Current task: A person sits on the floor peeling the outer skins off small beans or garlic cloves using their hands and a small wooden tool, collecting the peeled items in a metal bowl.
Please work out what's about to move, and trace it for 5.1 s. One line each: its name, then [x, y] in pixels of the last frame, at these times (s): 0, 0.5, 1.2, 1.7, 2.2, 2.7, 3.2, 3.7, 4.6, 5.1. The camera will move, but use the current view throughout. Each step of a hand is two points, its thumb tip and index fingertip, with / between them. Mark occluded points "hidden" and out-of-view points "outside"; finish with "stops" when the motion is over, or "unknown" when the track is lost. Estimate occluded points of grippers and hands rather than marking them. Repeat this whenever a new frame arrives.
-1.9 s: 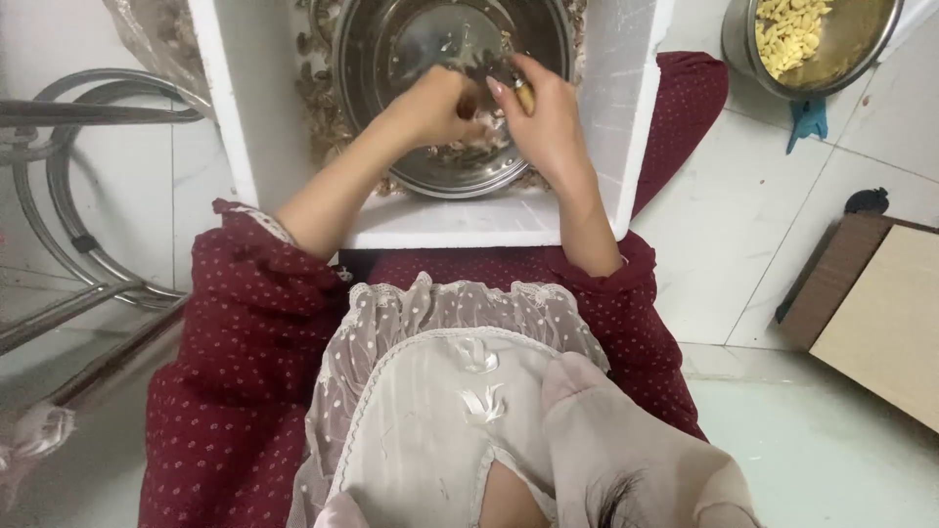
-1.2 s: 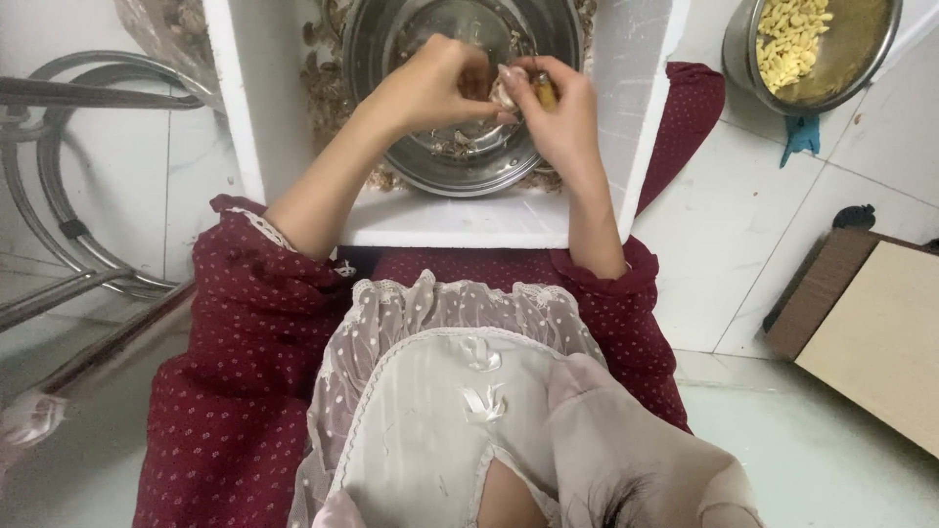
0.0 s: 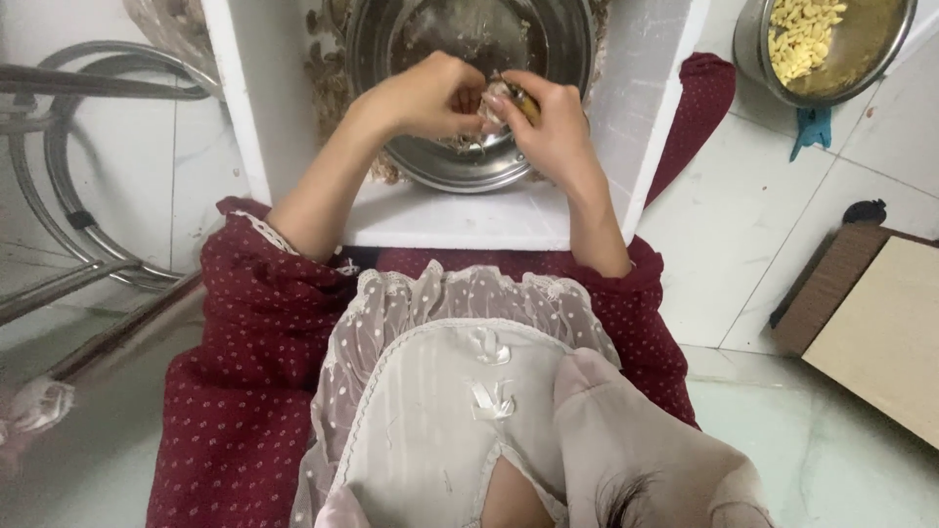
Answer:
garlic bulb: [494, 107] [492, 120] [487, 117] [488, 112] [488, 114] [493, 111] [482, 139] stops
garlic clove: hidden hidden hidden hidden hidden [466, 82] [471, 64] [486, 75] [479, 85] [482, 102]
left hand: [491, 127]/[471, 120] [500, 139]/[466, 135] [508, 131]/[459, 136] [500, 131]/[470, 132] [497, 133]/[468, 129] [465, 91]/[468, 71] [465, 75]/[470, 67] [494, 78]/[485, 73] [490, 99]/[473, 93] [492, 116]/[474, 107]
right hand: [492, 102]/[499, 71] [488, 108]/[491, 94] [488, 104]/[486, 94] [487, 101]/[490, 83] [487, 101]/[483, 95] [489, 108]/[500, 89] [482, 114]/[508, 72] [488, 70]/[490, 68] [479, 85]/[507, 111] [481, 94]/[508, 118]

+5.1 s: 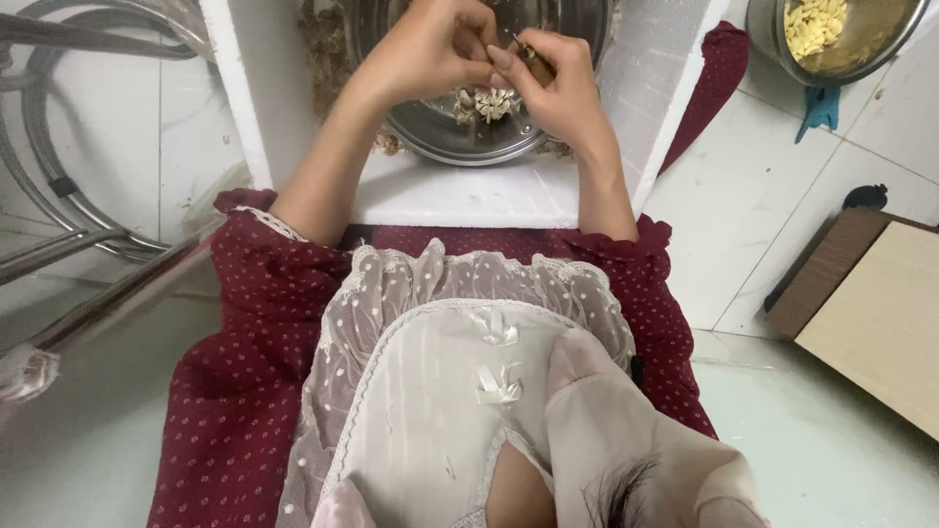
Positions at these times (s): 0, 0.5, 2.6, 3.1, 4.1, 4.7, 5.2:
garlic clove: [491, 62] [493, 86] [494, 10] [500, 10] [500, 12] [512, 8] [514, 6]
left hand: [503, 77]/[484, 66] [508, 109]/[477, 101] [488, 1]/[480, 11] [494, 14]/[495, 14] [499, 25]/[496, 14] [514, 9]/[515, 25] [506, 3]/[494, 15]
right hand: [491, 52]/[519, 81] [490, 80]/[499, 110] [515, 33]/outside [509, 37]/outside [510, 36]/outside [519, 7]/[506, 34] [526, 14]/[512, 7]

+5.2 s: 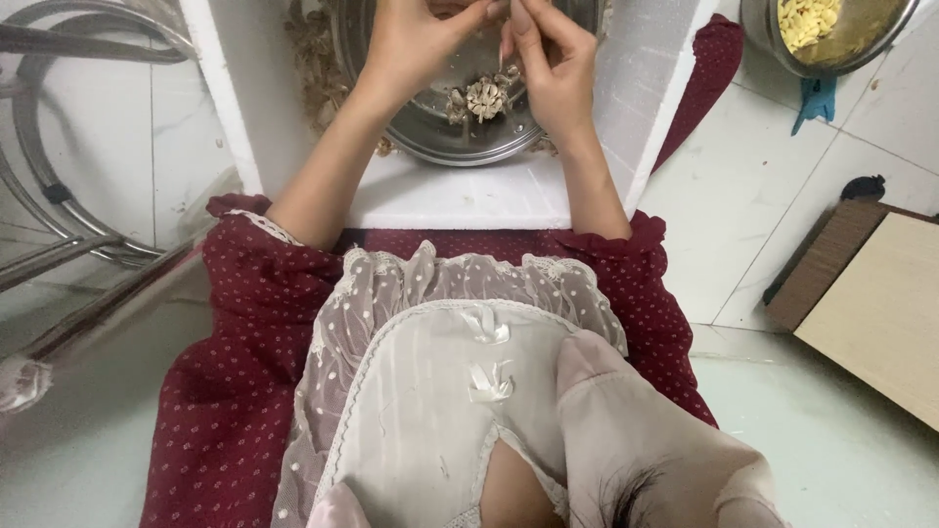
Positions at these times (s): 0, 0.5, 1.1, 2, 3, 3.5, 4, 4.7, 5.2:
left hand: [493, 1]/[482, 13] [485, 1]/[470, 28] [489, 3]/[475, 9] outside [497, 2]/outside unknown
right hand: [513, 12]/[499, 5] [499, 30]/outside [503, 29]/outside [549, 10]/[524, 32] [515, 26]/outside [549, 10]/[527, 11] [513, 27]/outside [507, 33]/outside [505, 31]/outside

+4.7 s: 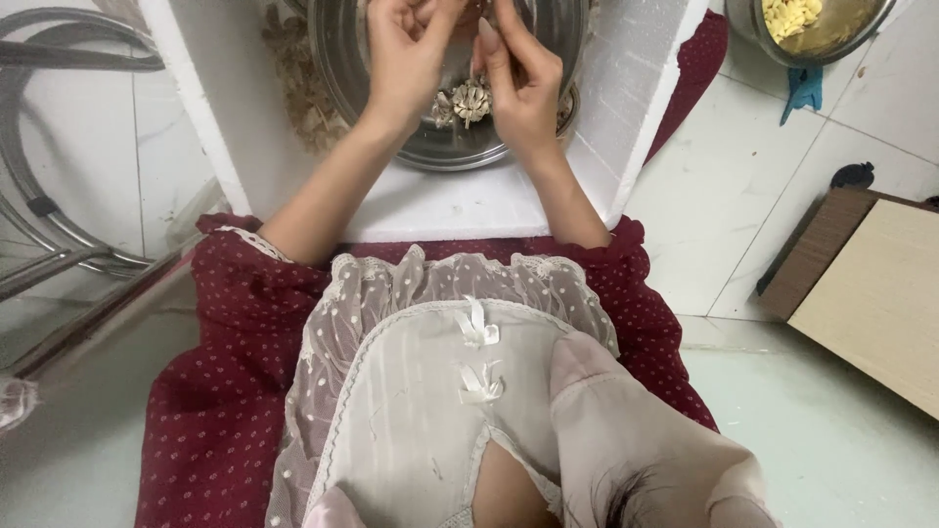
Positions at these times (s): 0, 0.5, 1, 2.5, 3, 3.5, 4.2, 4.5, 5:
small wooden-handled knife: hidden hidden hidden [499, 70] [503, 69] [502, 90] [504, 63] [512, 56] [495, 69]
left hand: outside/[459, 6] outside/[465, 19] outside/[440, 29] outside/[482, 6] outside/[482, 5] outside/[467, 15] outside/[464, 30] stops
right hand: [487, 32]/outside [486, 30]/outside [487, 30]/outside [506, 38]/outside [512, 39]/[495, 4] [498, 28]/outside [509, 24]/[492, 2] [520, 21]/[508, 16] [499, 32]/outside

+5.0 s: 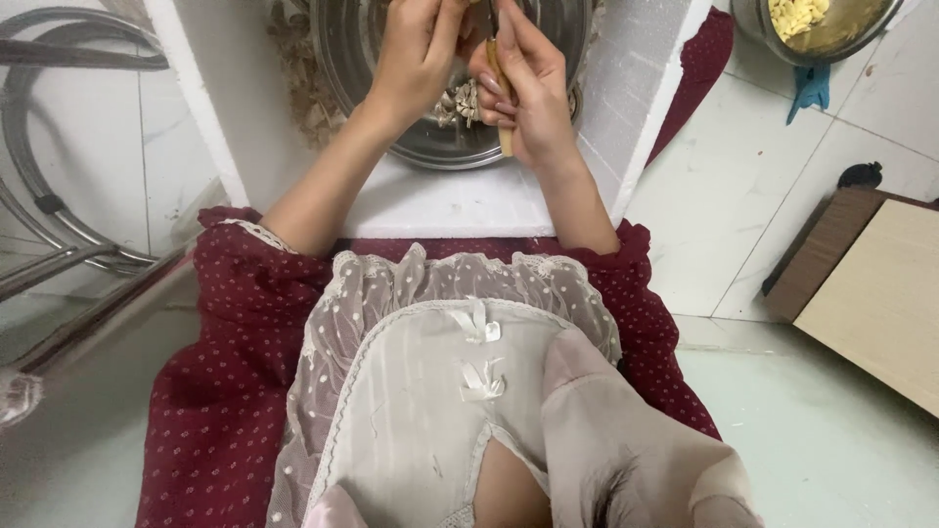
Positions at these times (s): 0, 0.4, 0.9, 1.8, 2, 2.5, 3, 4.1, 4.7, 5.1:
small wooden-handled knife: [497, 67] [501, 64] hidden hidden [500, 67] [508, 61] [540, 56] [522, 70] [522, 71] [525, 62]
left hand: outside/[461, 29] outside/[459, 23] outside/[467, 24] outside/[455, 26] outside/[460, 10] outside/[474, 21] [486, 18]/[491, 14] [491, 12]/[497, 4] [488, 8]/[492, 1] outside/[490, 9]
right hand: [501, 31]/outside [503, 23]/outside [494, 22]/outside [499, 21]/[474, 23] [501, 22]/[472, 20] [527, 18]/[482, 0] [514, 18]/[512, 39] [512, 14]/[498, 45] [517, 10]/[503, 41] [507, 14]/[503, 31]

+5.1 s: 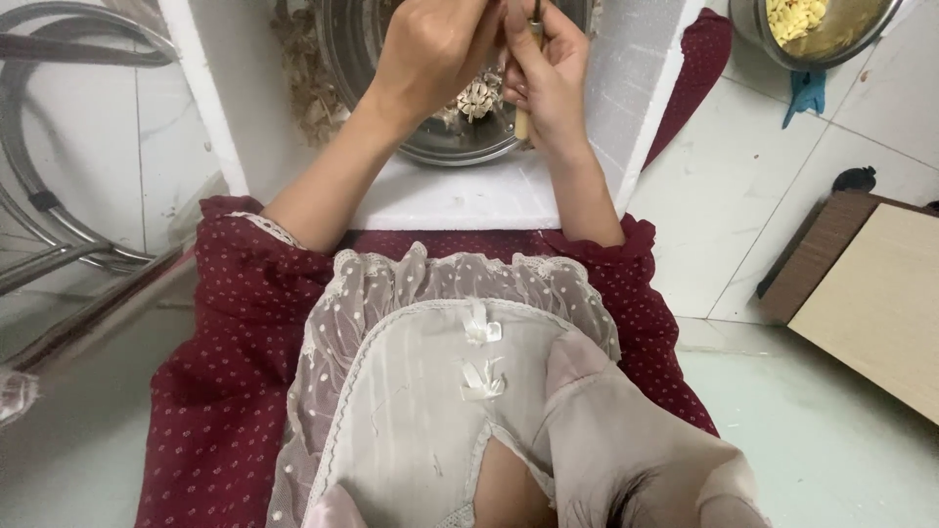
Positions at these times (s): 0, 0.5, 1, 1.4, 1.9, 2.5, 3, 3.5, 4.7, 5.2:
left hand: outside/[494, 8] outside [510, 0]/[504, 12] outside/[487, 13] outside/[456, 20] [500, 24]/[522, 4] [504, 17]/[513, 21] [502, 27]/[514, 29] unknown
right hand: [511, 13]/[506, 30] [521, 11]/[512, 42] [522, 12]/[509, 38] [526, 8]/[503, 39] [527, 16]/[497, 16] [533, 6]/[520, 47] [520, 9]/[518, 45] [516, 9]/[511, 42] [514, 23]/[504, 27] [532, 11]/[518, 47]

